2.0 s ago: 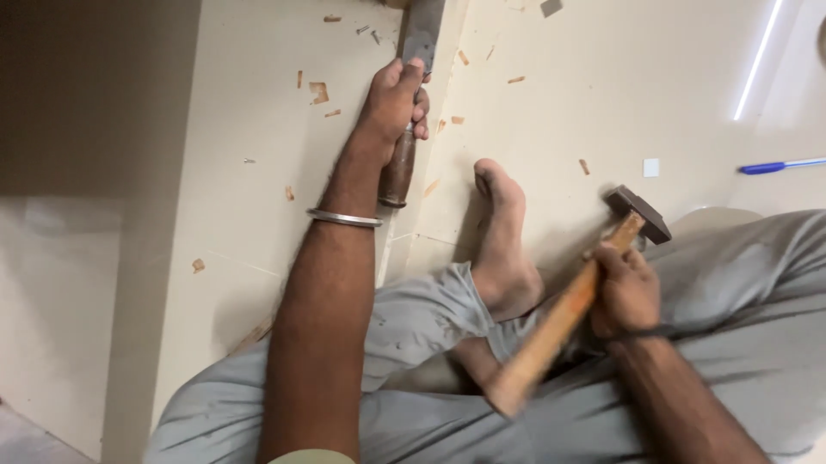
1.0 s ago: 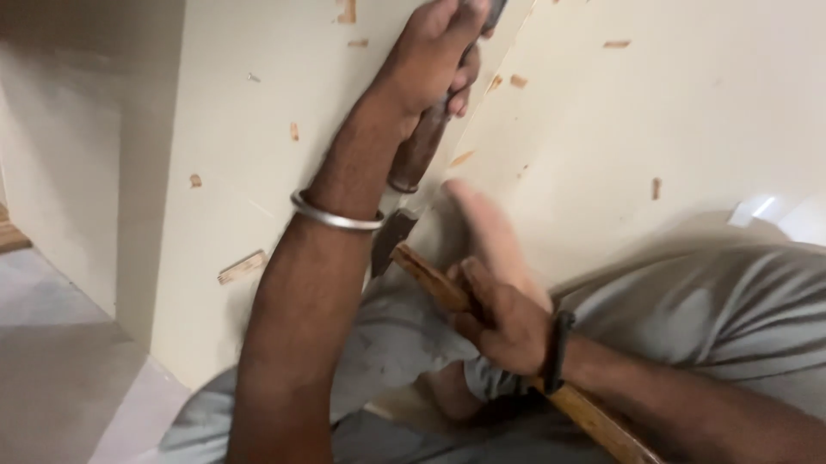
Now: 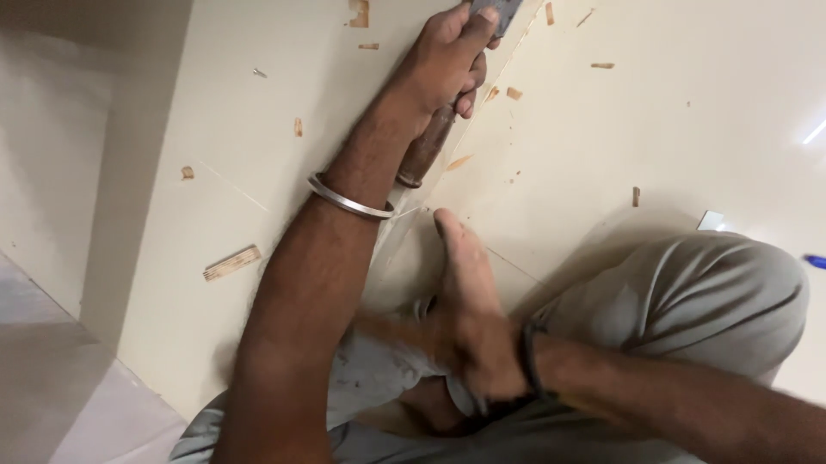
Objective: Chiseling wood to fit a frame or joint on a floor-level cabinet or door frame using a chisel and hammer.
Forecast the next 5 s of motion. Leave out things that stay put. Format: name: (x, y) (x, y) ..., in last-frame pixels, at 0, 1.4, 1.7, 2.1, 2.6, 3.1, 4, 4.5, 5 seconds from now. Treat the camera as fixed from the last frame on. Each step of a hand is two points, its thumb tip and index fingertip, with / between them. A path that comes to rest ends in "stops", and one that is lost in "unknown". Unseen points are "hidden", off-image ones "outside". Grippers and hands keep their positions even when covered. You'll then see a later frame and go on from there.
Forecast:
wood-handled chisel: (453, 97) (443, 95) (439, 97) (444, 95) (453, 73) (484, 74) (458, 40) (458, 39) (453, 47)
wood-handled hammer: (452, 351) (443, 347) (464, 343) (433, 389) (491, 354) (512, 305) (495, 312) stops
left hand: (496, 7)/(500, 42) (480, 12)/(474, 44) (476, 11)/(471, 43) (491, 5)/(482, 43) outside/(480, 31) (525, 41)/(508, 68) outside/(486, 26) outside/(486, 24) outside/(476, 37)
right hand: (469, 335)/(444, 307) (426, 324)/(441, 211) (431, 321)/(440, 252) (439, 333)/(442, 317) (471, 346)/(451, 328) (494, 301)/(486, 301) (484, 315)/(472, 310) (483, 317)/(465, 299) (486, 320)/(478, 317)

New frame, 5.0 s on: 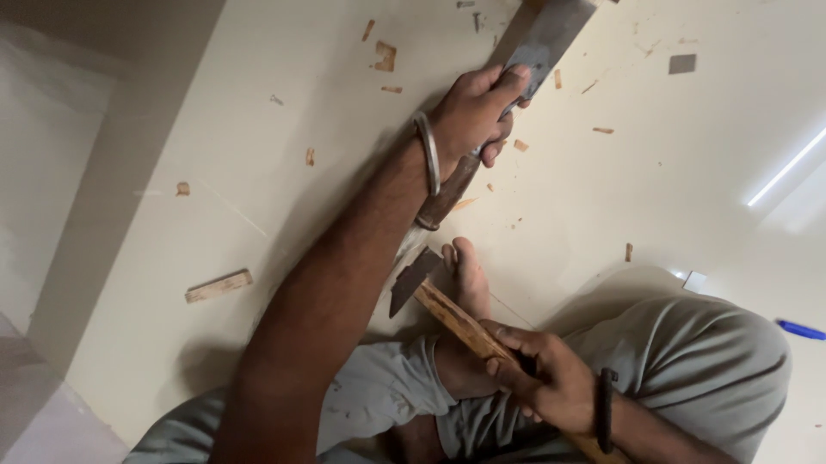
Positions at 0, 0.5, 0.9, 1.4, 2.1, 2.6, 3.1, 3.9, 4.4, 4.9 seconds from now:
wood-handled chisel: (501, 113) (482, 135) (484, 132) (491, 129) (487, 134) (491, 138) (488, 144) (509, 129) (503, 125) (492, 135)
wood-handled hammer: (501, 362) (478, 361) (463, 371) (470, 371) (499, 341) (488, 332) (497, 334) (495, 355) (490, 355) (500, 378)
right hand: (493, 368)/(482, 363) (498, 379)/(464, 375) (454, 377)/(441, 368) (470, 376)/(450, 370) (494, 346)/(497, 342) (469, 423)/(434, 410) (488, 345)/(474, 335) (471, 341)/(456, 297) (465, 342)/(461, 346) (495, 394)/(481, 393)

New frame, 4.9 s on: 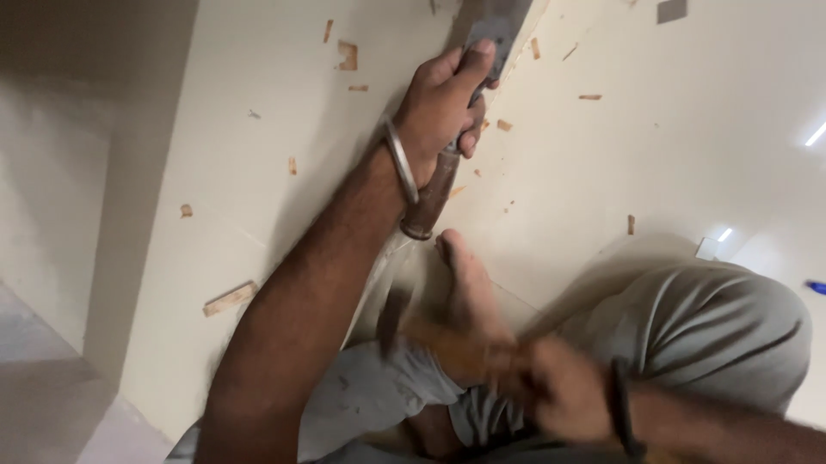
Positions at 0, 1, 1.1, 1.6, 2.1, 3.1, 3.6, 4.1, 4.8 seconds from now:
wood-handled chisel: (465, 119) (449, 121) (457, 132) (454, 120) (504, 161) (606, 94) (587, 76) (564, 82) (562, 81)
wood-handled hammer: (510, 367) (515, 335) (488, 408) (509, 393) (499, 372) stops
left hand: (489, 39)/(490, 85) (485, 44)/(483, 85) (487, 41)/(493, 78) (477, 46)/(481, 87) (525, 117)/(518, 140) (600, 118)/(563, 45) (566, 11)/outside (546, 9)/(563, 1) (540, 4)/outside
right hand: (508, 383)/(494, 383) (525, 362)/(491, 326) (517, 358)/(485, 328) (498, 404)/(470, 364) (533, 296)/(516, 266) (686, 152)/(619, 148) (654, 141)/(590, 140) (569, 185)/(594, 142) (565, 183)/(594, 137)

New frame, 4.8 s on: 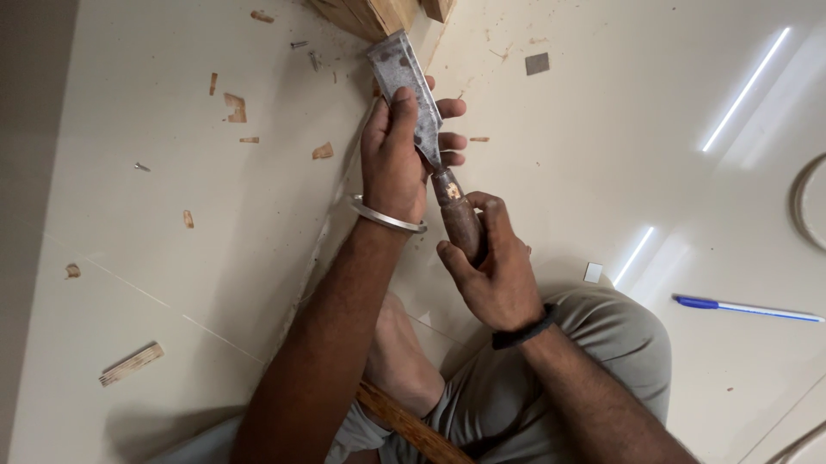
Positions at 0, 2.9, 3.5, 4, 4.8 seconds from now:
wood-handled chisel: (432, 155) (427, 191) (398, 202) (377, 196) (393, 204)
wood-handled hammer: (395, 418) outside (572, 457) (585, 461) outside
left hand: (403, 89)/(429, 78) (402, 116)/(407, 135) (391, 115)/(395, 135) (392, 115)/(392, 141) (410, 119)/(409, 146)
right hand: (443, 246)/(466, 203) outside (590, 461)/(600, 463) (602, 460)/outside outside

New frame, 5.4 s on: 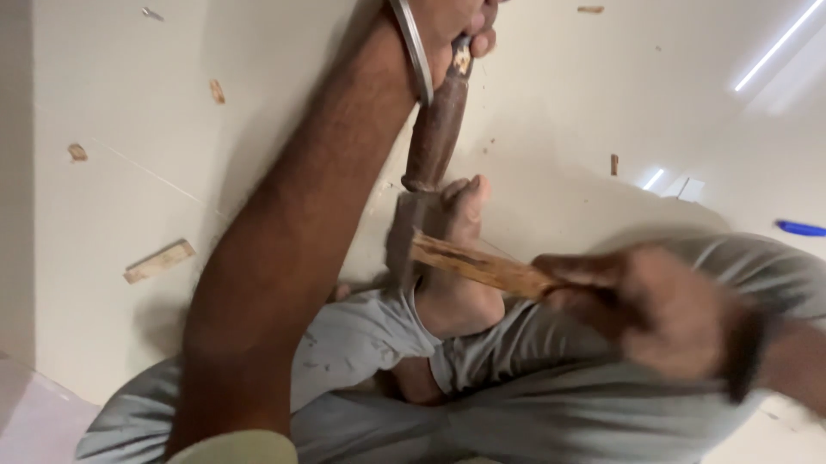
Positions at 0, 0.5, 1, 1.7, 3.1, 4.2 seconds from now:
wood-handled chisel: (454, 77) (452, 73) (458, 36) (524, 14) outside outside
wood-handled hammer: (529, 281) (529, 403) (517, 338) (515, 220) stops
right hand: (593, 313)/(550, 291) (578, 427)/(548, 419) (557, 372)/(527, 350) (540, 165)/(578, 30) outside outside

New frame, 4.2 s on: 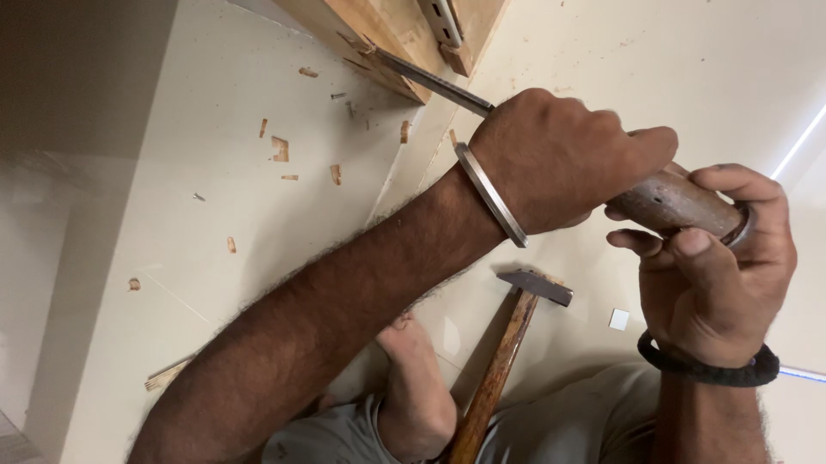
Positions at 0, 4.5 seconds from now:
wood-handled chisel: (568, 155) (512, 174)
left hand: (621, 166)/(640, 136) (657, 111)/(648, 109)
right hand: (689, 227)/(703, 184) (649, 301)/(633, 271)

